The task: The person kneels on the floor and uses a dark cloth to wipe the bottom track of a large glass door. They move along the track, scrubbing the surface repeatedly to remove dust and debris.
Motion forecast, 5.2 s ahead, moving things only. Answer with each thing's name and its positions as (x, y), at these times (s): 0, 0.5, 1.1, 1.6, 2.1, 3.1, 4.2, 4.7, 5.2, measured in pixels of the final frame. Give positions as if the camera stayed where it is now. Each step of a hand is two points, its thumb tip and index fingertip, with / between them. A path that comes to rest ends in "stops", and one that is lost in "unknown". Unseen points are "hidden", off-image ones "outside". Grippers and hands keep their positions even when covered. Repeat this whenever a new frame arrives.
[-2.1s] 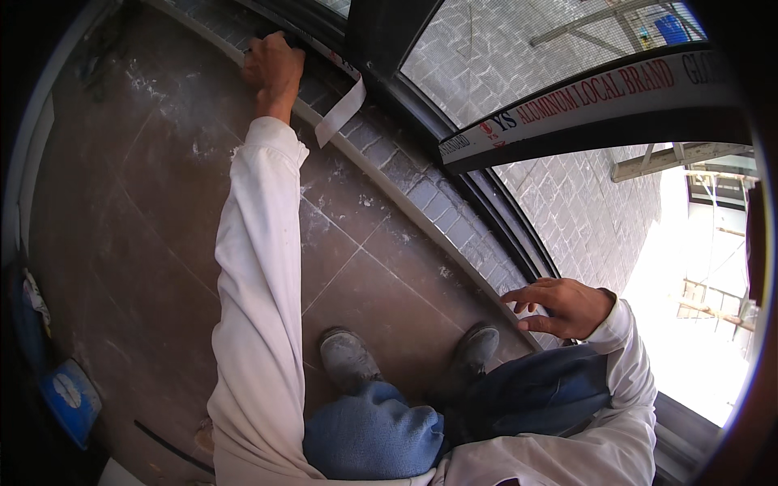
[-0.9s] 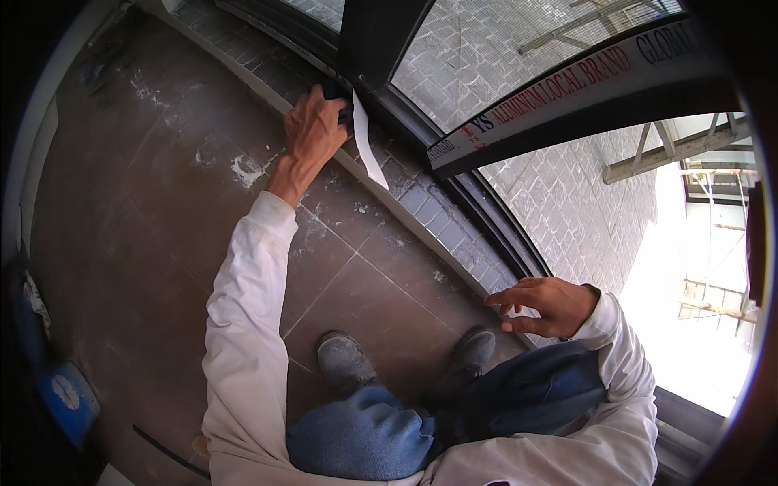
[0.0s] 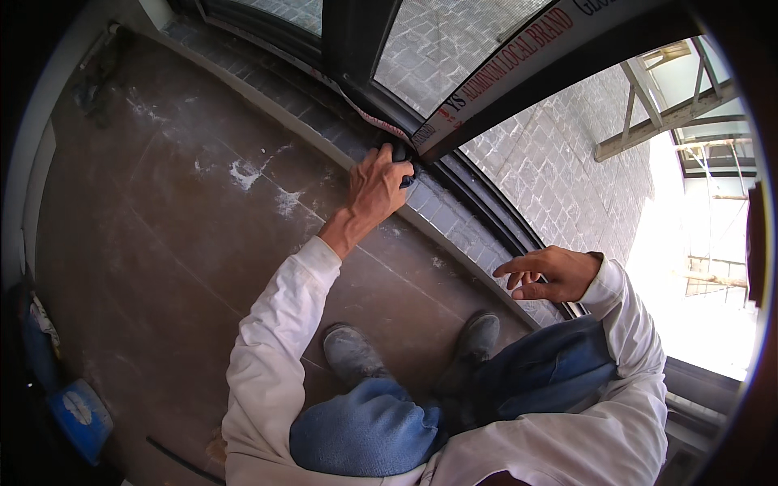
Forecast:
dark blue cloth: (401, 163) (320, 112) (273, 212) (250, 300) (224, 231) (239, 90) (246, 57) (253, 59) (242, 54)
left hand: (398, 179)/(401, 169) (334, 121)/(326, 111) (273, 203)/(281, 182) (245, 299)/(250, 275) (237, 231)/(238, 216) (246, 101)/(246, 66) (258, 67)/(253, 62) (260, 70)/(259, 66) (250, 66)/(250, 60)
right hand: (515, 297)/(499, 274) (462, 366)/(433, 353) (400, 389)/(387, 387) (261, 265)/(255, 259) (235, 137)/(228, 152) (407, 272)/(397, 257) (374, 266)/(363, 219) (398, 279)/(385, 212) (411, 251)/(400, 195)

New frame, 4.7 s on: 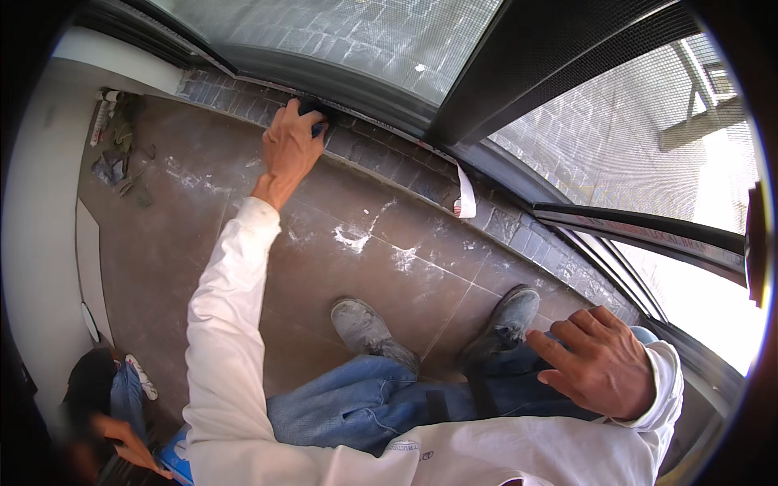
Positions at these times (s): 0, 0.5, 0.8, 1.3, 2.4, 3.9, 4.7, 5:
dark blue cloth: (310, 113) (292, 108) (338, 127) (338, 126) (327, 126) (357, 156) (256, 99) (310, 117)
left hand: (324, 126)/(321, 119) (308, 121)/(305, 112) (346, 136)/(343, 128) (351, 142)/(351, 129) (334, 136)/(332, 129) (363, 169)/(360, 162) (279, 107)/(272, 100) (319, 127)/(317, 119)
right hand: (545, 382)/(538, 336) (550, 351)/(542, 306) (543, 340)/(536, 299) (518, 345)/(505, 306) (525, 345)/(512, 305) (526, 337)/(515, 300) (542, 332)/(535, 295) (534, 325)/(524, 289)

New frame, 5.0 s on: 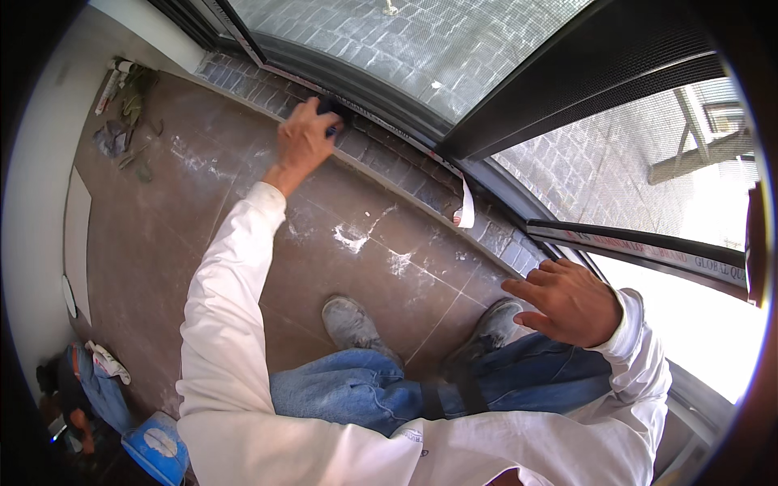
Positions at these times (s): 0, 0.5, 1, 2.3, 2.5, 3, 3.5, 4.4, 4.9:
dark blue cloth: (329, 114) (359, 125) (274, 84) (300, 98) (300, 94) (295, 95) (305, 103) (334, 112) (345, 123)
left hand: (336, 125)/(336, 117) (369, 137)/(364, 125) (292, 97)/(287, 88) (309, 104)/(304, 97) (313, 101)/(307, 90) (310, 100)/(303, 94) (316, 118)/(310, 104) (346, 126)/(340, 111) (351, 137)/(350, 121)
right hand: (525, 324)/(518, 291) (526, 323)/(521, 292) (530, 316)/(528, 284) (541, 312)/(535, 277) (532, 308)/(525, 274) (540, 313)/(535, 277) (522, 315)/(519, 286) (518, 313)/(515, 280) (516, 313)/(512, 283)

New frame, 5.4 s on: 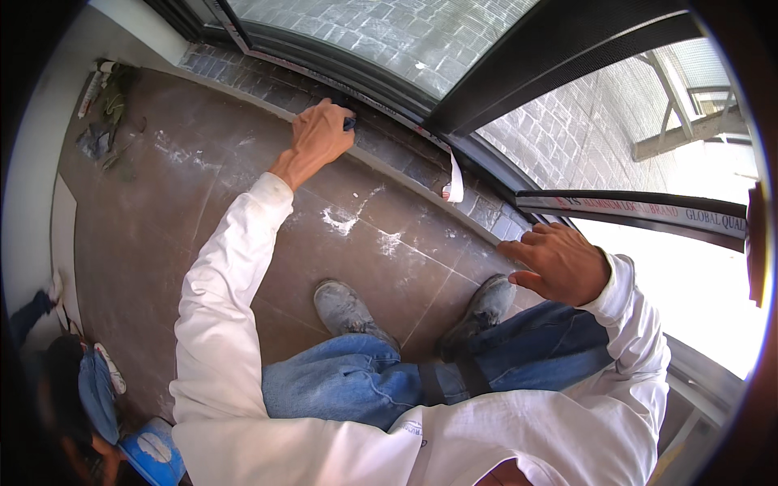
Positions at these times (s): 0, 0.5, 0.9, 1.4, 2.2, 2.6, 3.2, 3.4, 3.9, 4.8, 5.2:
dark blue cloth: (343, 115) (302, 88) (308, 91) (252, 68) (318, 96) (257, 78) (340, 112) (261, 80) (258, 81) (263, 81) (360, 119)
left hand: (348, 130)/(349, 115) (308, 99)/(308, 88) (314, 99)/(310, 93) (270, 74)/(263, 69) (324, 107)/(321, 94) (269, 84)/(265, 79) (350, 126)/(349, 116) (282, 87)/(275, 81) (275, 87)/(268, 80) (280, 88)/(274, 83) (366, 140)/(367, 134)
right hand: (517, 286)/(512, 254) (517, 281)/(510, 250) (529, 282)/(516, 248) (536, 286)/(530, 250) (511, 270)/(502, 237) (519, 279)/(514, 246) (512, 282)/(506, 249) (526, 279)/(520, 246) (525, 278)/(518, 245) (519, 288)/(514, 257) (510, 281)/(501, 249)

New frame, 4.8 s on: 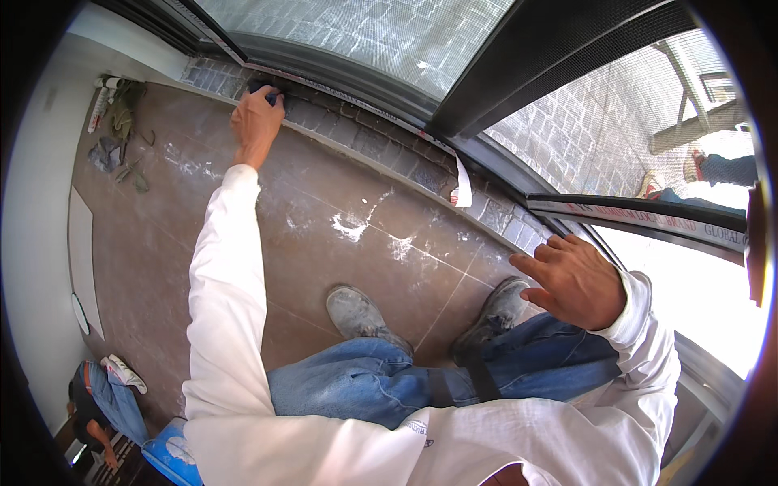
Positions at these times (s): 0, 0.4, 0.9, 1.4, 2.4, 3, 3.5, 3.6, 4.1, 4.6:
dark blue cloth: (265, 91) (365, 123) (234, 77) (279, 88) (251, 80) (316, 103) (274, 101) (277, 103) (248, 81) (253, 75)
left hand: (282, 96)/(276, 92) (372, 145)/(372, 139) (249, 78)/(241, 75) (291, 92)/(286, 84) (270, 86)/(265, 81) (319, 116)/(321, 106) (286, 109)/(284, 104) (288, 110)/(286, 104) (263, 86)/(257, 81) (265, 81)/(261, 78)
right hand: (528, 297)/(523, 264) (519, 290)/(510, 257) (536, 277)/(530, 244) (533, 279)/(527, 245) (526, 282)/(518, 249) (523, 283)/(513, 250) (521, 277)/(512, 243) (522, 281)/(510, 246) (521, 273)/(513, 242) (522, 271)/(513, 240)

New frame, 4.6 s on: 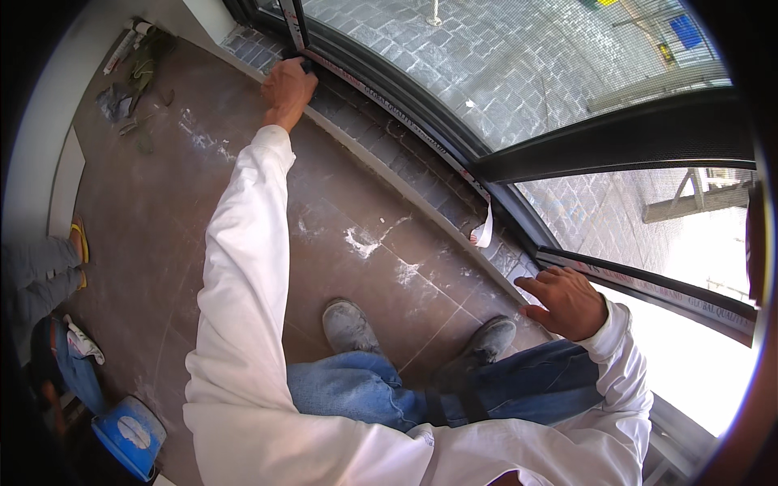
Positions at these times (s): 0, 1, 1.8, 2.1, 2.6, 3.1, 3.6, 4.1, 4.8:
dark blue cloth: (299, 63) (330, 88) (304, 78) (399, 143) (300, 68) (377, 121) (312, 84) (414, 155) (351, 102)
left hand: (310, 73)/(305, 68) (341, 94)/(334, 85) (318, 84)/(311, 81) (405, 160)/(405, 150) (317, 73)/(305, 67) (385, 135)/(381, 122) (327, 91)/(322, 83) (421, 170)/(421, 161) (361, 115)/(358, 104)
right hand: (525, 313)/(521, 284) (520, 319)/(519, 293) (524, 326)/(524, 301) (519, 328)/(521, 304) (528, 331)/(530, 305) (520, 330)/(515, 298) (521, 327)/(521, 300) (516, 326)/(517, 304) (522, 329)/(522, 303)

